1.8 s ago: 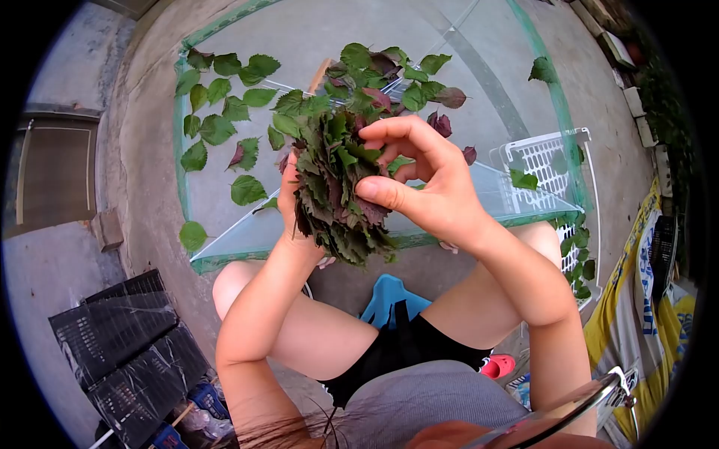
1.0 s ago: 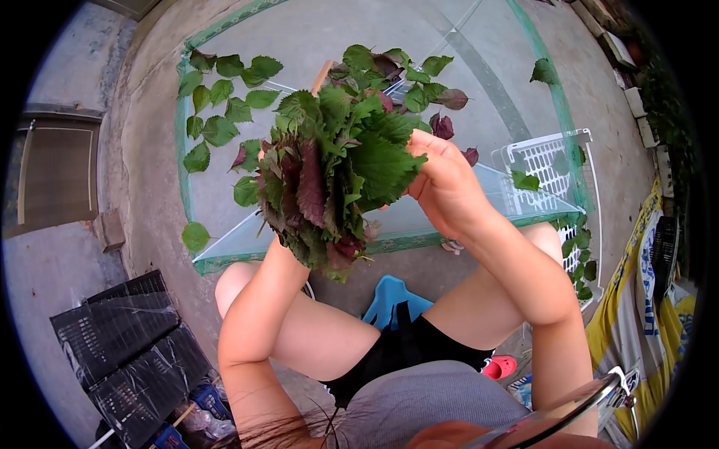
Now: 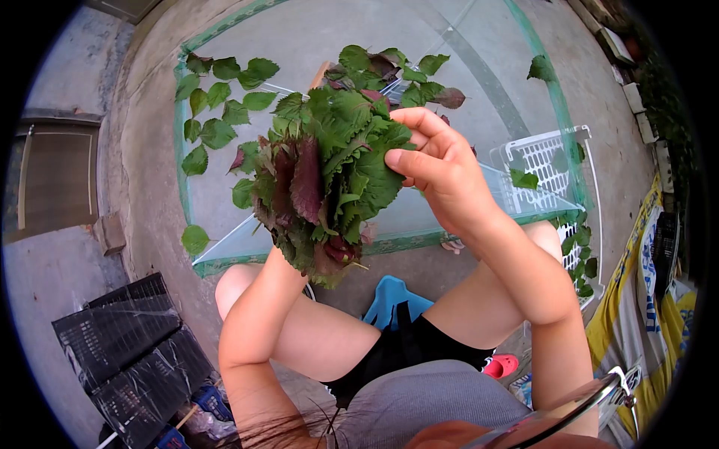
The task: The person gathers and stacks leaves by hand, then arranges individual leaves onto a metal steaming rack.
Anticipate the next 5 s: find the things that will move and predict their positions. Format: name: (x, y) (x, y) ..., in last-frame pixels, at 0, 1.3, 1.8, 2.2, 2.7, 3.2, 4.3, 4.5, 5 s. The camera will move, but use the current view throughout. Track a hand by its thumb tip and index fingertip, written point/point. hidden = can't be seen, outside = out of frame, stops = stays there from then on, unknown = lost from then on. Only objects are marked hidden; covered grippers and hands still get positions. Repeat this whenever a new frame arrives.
stack of green and purple leaves: (326, 182) (358, 192) (346, 176) (343, 183) (333, 172) (329, 189) (366, 182) (366, 185) (361, 178)
left hand: (318, 154)/(337, 138) (315, 166)/(363, 149) (280, 180)/(331, 148) (278, 166)/(328, 140) (289, 155)/(346, 132) (283, 155)/(336, 134) (357, 166)/(347, 135) (336, 154)/(341, 132) (339, 175)/(299, 128)
right hand: (393, 157)/(384, 123) (381, 173)/(399, 156) (359, 255)/(340, 228) (375, 207)/(423, 133) (350, 259)/(334, 240) (376, 205)/(374, 174) (360, 215)/(344, 151) (356, 198)/(349, 154) (358, 182)/(345, 156)

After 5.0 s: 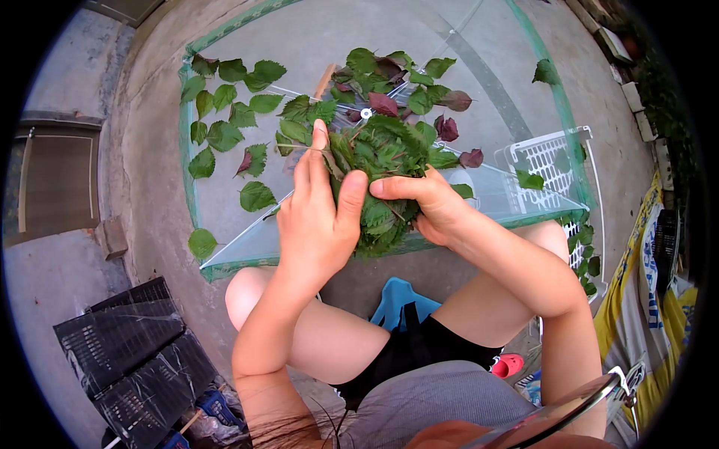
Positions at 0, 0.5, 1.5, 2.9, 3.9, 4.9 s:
stack of green and purple leaves: (380, 180) (383, 173) (484, 67) (480, 71) (486, 67) (496, 59)
oval green leaf: hidden hidden (302, 105) (302, 105) (294, 93) (291, 86)
left hand: (362, 176)/(316, 129) (406, 222)/(332, 143) (366, 177)/(353, 155) (264, 93)/(258, 94) (277, 108)/(275, 100) (300, 106)/(302, 97)
right hand: (378, 183)/(361, 157) (362, 203)/(353, 163) (521, 44)/(506, 44) (517, 47)/(505, 49) (529, 41)/(506, 34) (540, 38)/(515, 28)

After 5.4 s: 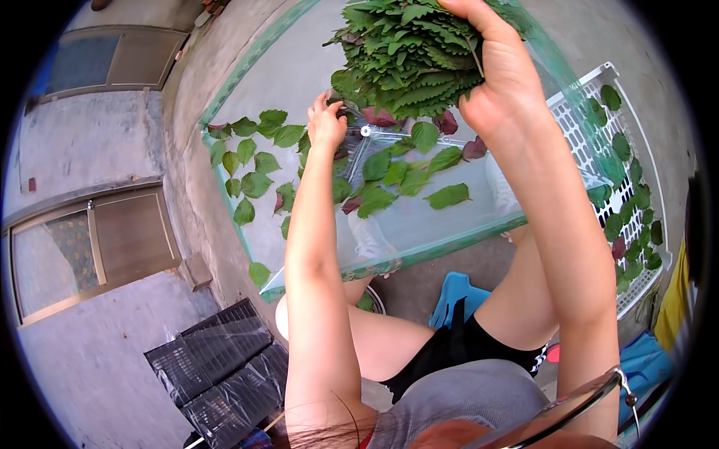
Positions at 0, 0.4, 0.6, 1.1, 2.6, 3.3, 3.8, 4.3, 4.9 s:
stack of green and purple leaves: (409, 54) (411, 60) (406, 60) (406, 62) (408, 60) (383, 88) (351, 178) (344, 195) (355, 198)
dark olive-green leaf: hidden hidden hidden hidden hidden (322, 145) (263, 205) (311, 188) (330, 184)
left hand: (341, 119)/(339, 104) (313, 111)/(312, 109) (310, 114)/(307, 111) (328, 113)/(324, 109) (356, 114)/(355, 112) (306, 138)/(304, 136) (271, 212)/(255, 217) (336, 220)/(323, 206) (344, 223)/(341, 205)
right hand: outside (449, 1)/(424, 4) (444, 3)/(419, 7) (444, 1)/(420, 6) outside/(419, 4) (398, 32)/(385, 41) (341, 168)/(343, 143) (337, 192)/(334, 176) (335, 191)/(334, 174)

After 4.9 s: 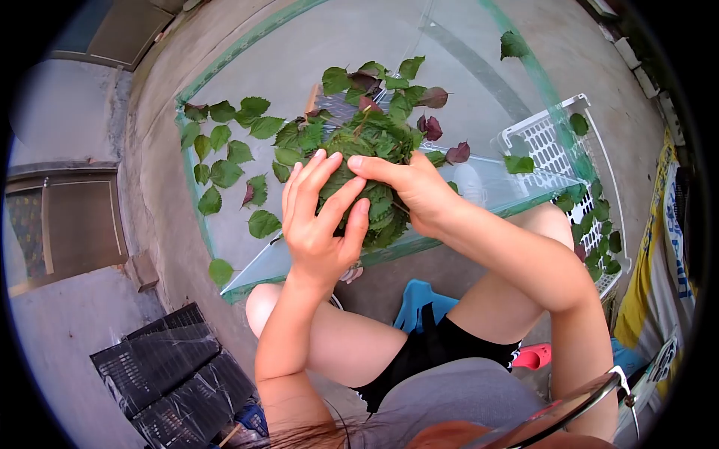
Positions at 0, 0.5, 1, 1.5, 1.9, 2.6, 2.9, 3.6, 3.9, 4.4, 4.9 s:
stack of green and purple leaves: (373, 174) (428, 72) (451, 50) (462, 48) (449, 58) (458, 54) (467, 52) (479, 45) (488, 40) (480, 43) (461, 47)
dark olive-green leaf: (348, 157) (427, 29) hidden hidden hidden hidden hidden hidden hidden hidden (468, 0)
purple-backed leaf: (370, 106) (370, 106) (370, 106) (372, 113) (348, 106) (342, 141) (352, 112) hidden hidden hidden hidden
left hand: (355, 200)/(357, 180) (355, 189)/(354, 164) (348, 152)/(344, 141) (369, 111)/(354, 107) (335, 128)/(344, 125) (334, 154)/(336, 148) (347, 120)/(345, 115) (396, 72)/(396, 73) (408, 60)/(410, 61) (368, 82)/(368, 82) (342, 84)/(327, 63)
right hand: (357, 162)/(350, 149) (447, 37)/(438, 38) (492, 12)/(464, 5) (505, 13)/(479, 5) (489, 19)/(460, 12) (500, 14)/(473, 9) (508, 11)/(484, 5) (519, 14)/(492, 5) (529, 13)/(505, 4) (524, 12)/(498, 1) (491, 12)/(470, 14)

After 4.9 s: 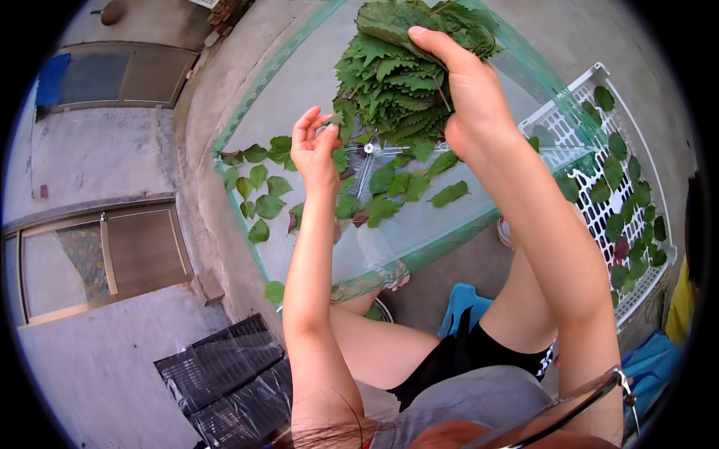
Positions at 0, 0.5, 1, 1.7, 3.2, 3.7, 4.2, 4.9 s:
stack of green and purple leaves: (402, 76) (367, 137) (347, 187) (354, 179) (408, 81) (354, 190) (341, 202) (363, 138)
dark olive-green leaf: (393, 22) (341, 109) hidden hidden hidden hidden hidden hidden
serrated green leaf: (339, 119) (307, 194) (323, 208) (327, 180) (389, 43) hidden hidden hidden
pointed green leaf with purple underside: hidden hidden hidden hidden (331, 94) (322, 189) (324, 200) (351, 110)
left hand: (333, 126)/(317, 109) (291, 183)/(295, 178) (305, 194)/(300, 189) (300, 190)/(291, 174) (328, 104)/(327, 103) (307, 208)/(303, 202) (318, 222)/(320, 209) (308, 177)/(303, 164)
right hand: (415, 28)/(406, 34) (363, 110)/(363, 102) (331, 197)/(337, 166) (344, 174)/(345, 154) (412, 48)/(411, 45) (341, 177)/(343, 161) (323, 187)/(327, 170) (370, 102)/(365, 107)

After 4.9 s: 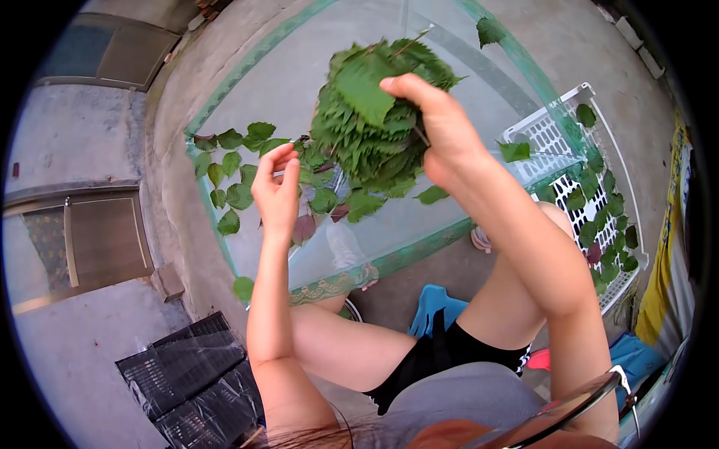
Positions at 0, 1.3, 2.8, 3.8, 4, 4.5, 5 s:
stack of green and purple leaves: (373, 118) (435, 65) (343, 171) (442, 64) (452, 60) (471, 59) (434, 74)
pointed green leaf with purple underside: (365, 88) (461, 26) hidden hidden hidden hidden hidden
long-stemmed green leaf: hidden hidden (321, 154) (432, 21) (443, 18) (460, 23) (415, 45)
round green leaf: (330, 97) (330, 97) (330, 97) (330, 97) (330, 97) (333, 91) (335, 121)
left hand: (294, 161)/(289, 147) (362, 93)/(364, 87) (320, 194)/(328, 177) (328, 163)/(328, 152) (325, 118)/(319, 106) (355, 100)/(352, 89) (334, 110)/(328, 106)
right hand: (389, 81)/(378, 87) (475, 25)/(463, 28) (337, 150)/(338, 143) (467, 19)/(447, 23) (479, 20)/(460, 22) (498, 23)/(481, 15) (452, 44)/(440, 41)

